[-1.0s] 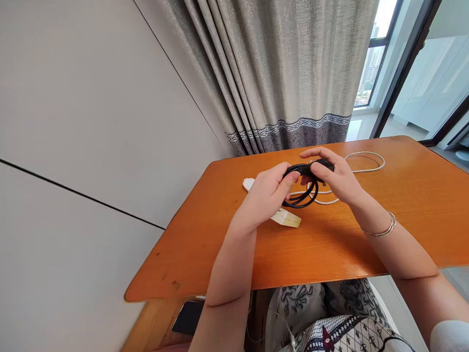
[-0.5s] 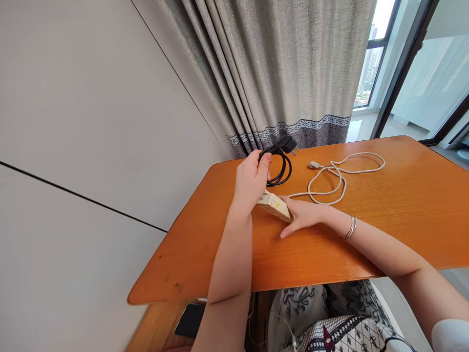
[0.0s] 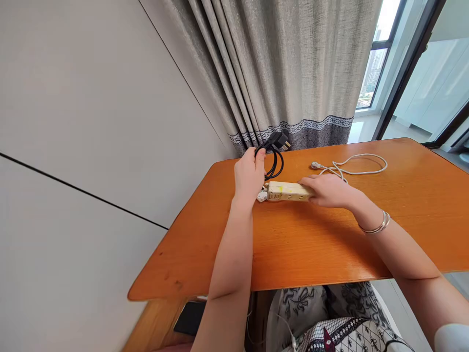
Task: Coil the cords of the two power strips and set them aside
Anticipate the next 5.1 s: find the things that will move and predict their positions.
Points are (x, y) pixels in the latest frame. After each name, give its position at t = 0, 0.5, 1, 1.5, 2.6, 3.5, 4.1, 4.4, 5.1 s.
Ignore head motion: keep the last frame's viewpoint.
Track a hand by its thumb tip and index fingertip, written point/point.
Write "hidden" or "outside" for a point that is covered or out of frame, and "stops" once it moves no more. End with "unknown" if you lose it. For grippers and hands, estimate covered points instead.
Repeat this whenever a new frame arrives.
yellowed power strip with black cord: (289, 192) (309, 171) (320, 171) (316, 167) (317, 168) (315, 168) (312, 171) stops
left hand: (263, 149)/(264, 161) (281, 149)/(281, 167) (296, 151)/(300, 172) unknown
right hand: (310, 197)/(302, 189) (314, 169)/(319, 137) (317, 155)/(331, 131) (308, 162)/(317, 152) (311, 159)/(312, 153) (308, 164)/(311, 157) (305, 169)/(306, 159) (306, 167)/(306, 158) (303, 171)/(306, 161)

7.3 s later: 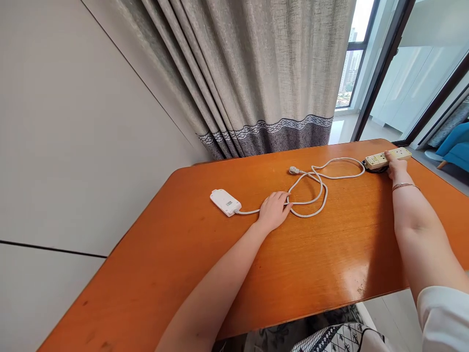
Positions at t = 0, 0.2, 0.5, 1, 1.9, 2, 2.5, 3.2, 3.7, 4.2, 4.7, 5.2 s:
yellowed power strip with black cord: (386, 158) (385, 159) (383, 159) (386, 161) (388, 162) (388, 162) (390, 169) stops
white power strip with light gray cord: (226, 202) (226, 202) (226, 202) (226, 202) (226, 202) (226, 202) (226, 202) (226, 202) (204, 200) (230, 230) (240, 238) (255, 221)
left hand: (290, 203)/(290, 195) (290, 203)/(291, 197) (290, 203)/(292, 198) (290, 204)/(292, 198) (291, 204)/(293, 199) (291, 204)/(293, 199) (291, 204)/(293, 199) (278, 198)/(283, 193) (232, 168)/(232, 162) (222, 178)/(217, 169) (253, 203)/(253, 186) (231, 177)/(245, 194)

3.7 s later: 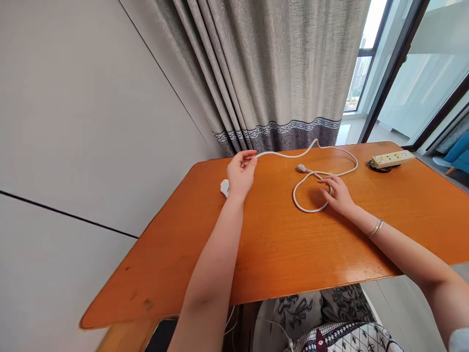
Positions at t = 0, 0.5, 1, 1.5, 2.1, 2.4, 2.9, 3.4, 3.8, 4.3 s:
white power strip with light gray cord: (226, 188) (251, 211) (263, 215) (273, 204) (260, 185) (258, 184) (266, 188) (279, 210) (282, 220) (279, 225)
left hand: (255, 158)/(255, 153) (263, 158)/(256, 152) (288, 176)/(284, 166) (271, 156)/(276, 173) (222, 143)/(234, 148) (232, 146)/(240, 150) (268, 156)/(270, 160) (285, 169)/(292, 177) (286, 175)/(287, 188) (285, 176)/(286, 188)
right hand: (320, 189)/(316, 184) (281, 169)/(279, 148) (317, 142)/(316, 154) unknown

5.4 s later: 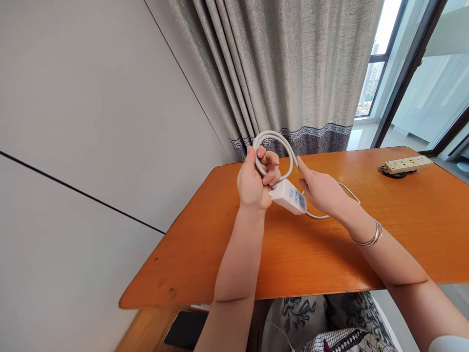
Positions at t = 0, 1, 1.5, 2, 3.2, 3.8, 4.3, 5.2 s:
white power strip with light gray cord: (289, 198) (287, 185) (287, 183) (291, 194) (305, 217) stops
left hand: (248, 136)/(260, 157) (253, 142)/(269, 162) (266, 145)/(274, 163) (293, 155)/(291, 167) (294, 151)/(300, 179) (297, 153)/(302, 178) (304, 154)/(302, 183) (295, 152)/(298, 177)
right hand: (303, 181)/(297, 158) (306, 194)/(299, 188) (304, 198)/(295, 190) (301, 192)/(302, 194) (315, 155)/(318, 167) (321, 152)/(326, 164) (327, 154)/(329, 170) (310, 164)/(319, 173)

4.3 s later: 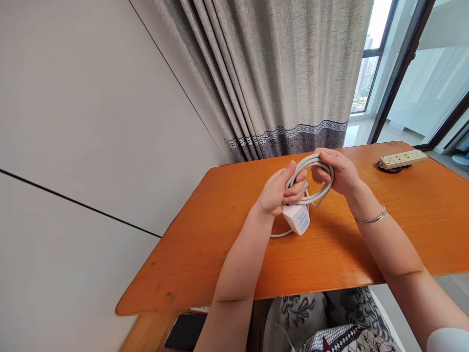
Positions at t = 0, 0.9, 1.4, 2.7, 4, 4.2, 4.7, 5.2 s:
white power strip with light gray cord: (297, 217) (297, 215) (292, 217) (279, 187) (272, 178) (267, 175) (282, 202) (288, 213)
left hand: (296, 152)/(295, 181) (288, 151)/(291, 176) (288, 155)/(296, 178) (217, 146)/(239, 160) (255, 150)/(265, 165) (255, 150)/(263, 164) (288, 148)/(289, 169) (292, 151)/(295, 177)
right hand: (319, 151)/(323, 167) (303, 161)/(313, 171) (306, 161)/(313, 174) (291, 184)/(282, 166) (278, 210)/(269, 184) (289, 208)/(278, 178) (293, 178)/(298, 165) (318, 165)/(312, 160)

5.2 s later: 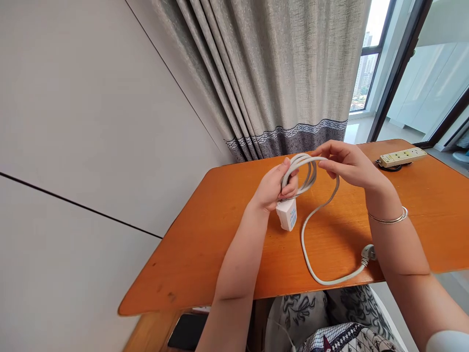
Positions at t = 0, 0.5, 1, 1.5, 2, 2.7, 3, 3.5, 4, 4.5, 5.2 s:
white power strip with light gray cord: (287, 213) (293, 217) (296, 211) (296, 214) (294, 196) (246, 177) (238, 177) (264, 183) (293, 204) (301, 214) (306, 219)
left hand: (290, 151)/(293, 177) (273, 150)/(282, 173) (265, 148)/(276, 164) (269, 150)/(278, 168) (226, 143)/(243, 163) (158, 172)/(193, 171) (162, 164)/(197, 168) (218, 144)/(241, 159) unknown
right hand: (316, 164)/(310, 160) (308, 152)/(299, 162) (299, 176)/(293, 156) (310, 147)/(299, 165) (293, 170)/(285, 171) (294, 188)/(279, 180) (285, 193)/(273, 187) (276, 214)/(273, 215) (303, 182)/(289, 183) (311, 155)/(305, 150) (321, 146)/(321, 165)

